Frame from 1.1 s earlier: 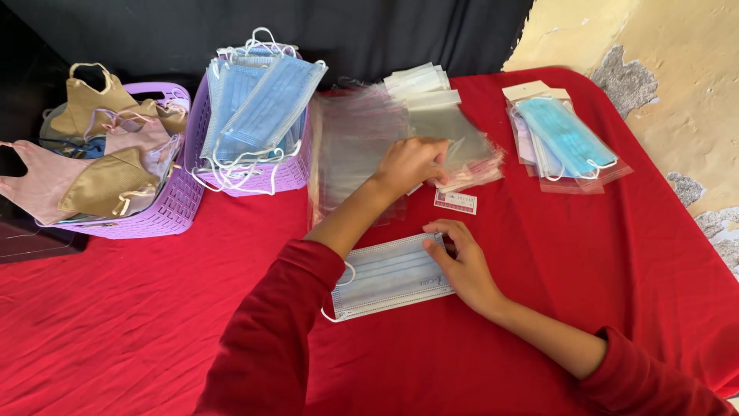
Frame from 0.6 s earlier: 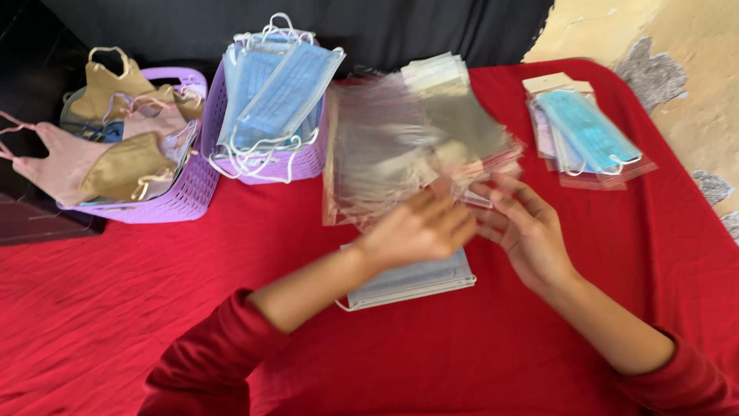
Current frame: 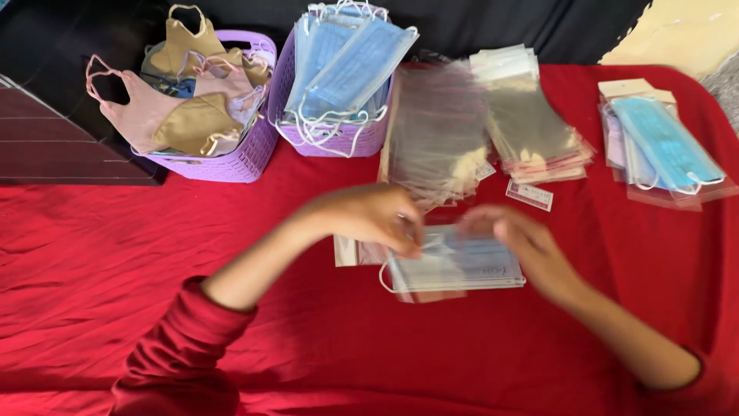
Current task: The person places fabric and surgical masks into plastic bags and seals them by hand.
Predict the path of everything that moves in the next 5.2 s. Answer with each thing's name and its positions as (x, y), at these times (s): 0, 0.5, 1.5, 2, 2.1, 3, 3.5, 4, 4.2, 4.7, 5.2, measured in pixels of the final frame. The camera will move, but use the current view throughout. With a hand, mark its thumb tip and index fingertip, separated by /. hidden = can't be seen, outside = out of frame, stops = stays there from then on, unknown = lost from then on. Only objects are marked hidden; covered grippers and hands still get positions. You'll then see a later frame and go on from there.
light blue surgical mask: (456, 258) (452, 257) (472, 235) (461, 257) (462, 256) (462, 244) (451, 255) (445, 259) (450, 258) (432, 244) (422, 250)
clear plastic bag with white header: (398, 257) (303, 254) (346, 250) (336, 254) (334, 254) (361, 249) (383, 250) (395, 251) (393, 261) (408, 251) (411, 251)
left hand: (424, 260)/(416, 250) (341, 244)/(337, 243) (396, 226)/(389, 232) (390, 238)/(390, 233) (388, 239)/(391, 233) (427, 236)/(432, 220) (449, 241)/(462, 225) (455, 246)/(462, 229) (446, 244)/(450, 231) (459, 222)/(460, 209) (470, 226)/(472, 214)
right hand: (494, 228)/(473, 215) (503, 240)/(505, 230) (528, 224)/(529, 219) (507, 240)/(505, 230) (509, 239)/(506, 229) (512, 232)/(513, 217) (492, 242)/(494, 232) (494, 243)/(497, 230) (499, 238)/(502, 228) (493, 232)/(495, 220) (483, 234)/(480, 224)

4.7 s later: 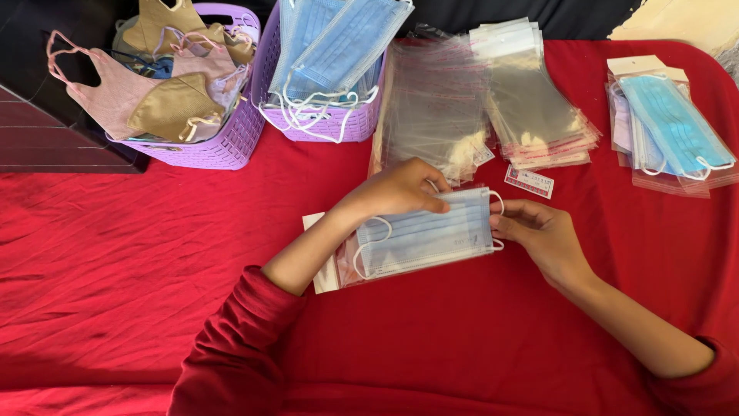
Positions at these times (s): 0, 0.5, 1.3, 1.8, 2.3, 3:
light blue surgical mask: (424, 233) (413, 240) (416, 231) (409, 230) (415, 224) (414, 221)
clear plastic bag with white header: (398, 240) (401, 242) (405, 232) (401, 231) (402, 225) (403, 224)
left hand: (451, 211)/(453, 197) (463, 215)/(466, 202) (474, 216)/(479, 194) (435, 200)/(438, 193) (434, 193)/(441, 186) (433, 190)/(433, 188)
right hand: (488, 221)/(490, 208) (477, 223)/(474, 211) (481, 221)/(477, 218) (480, 212)/(469, 208) (492, 213)/(474, 204) (504, 203)/(499, 187)

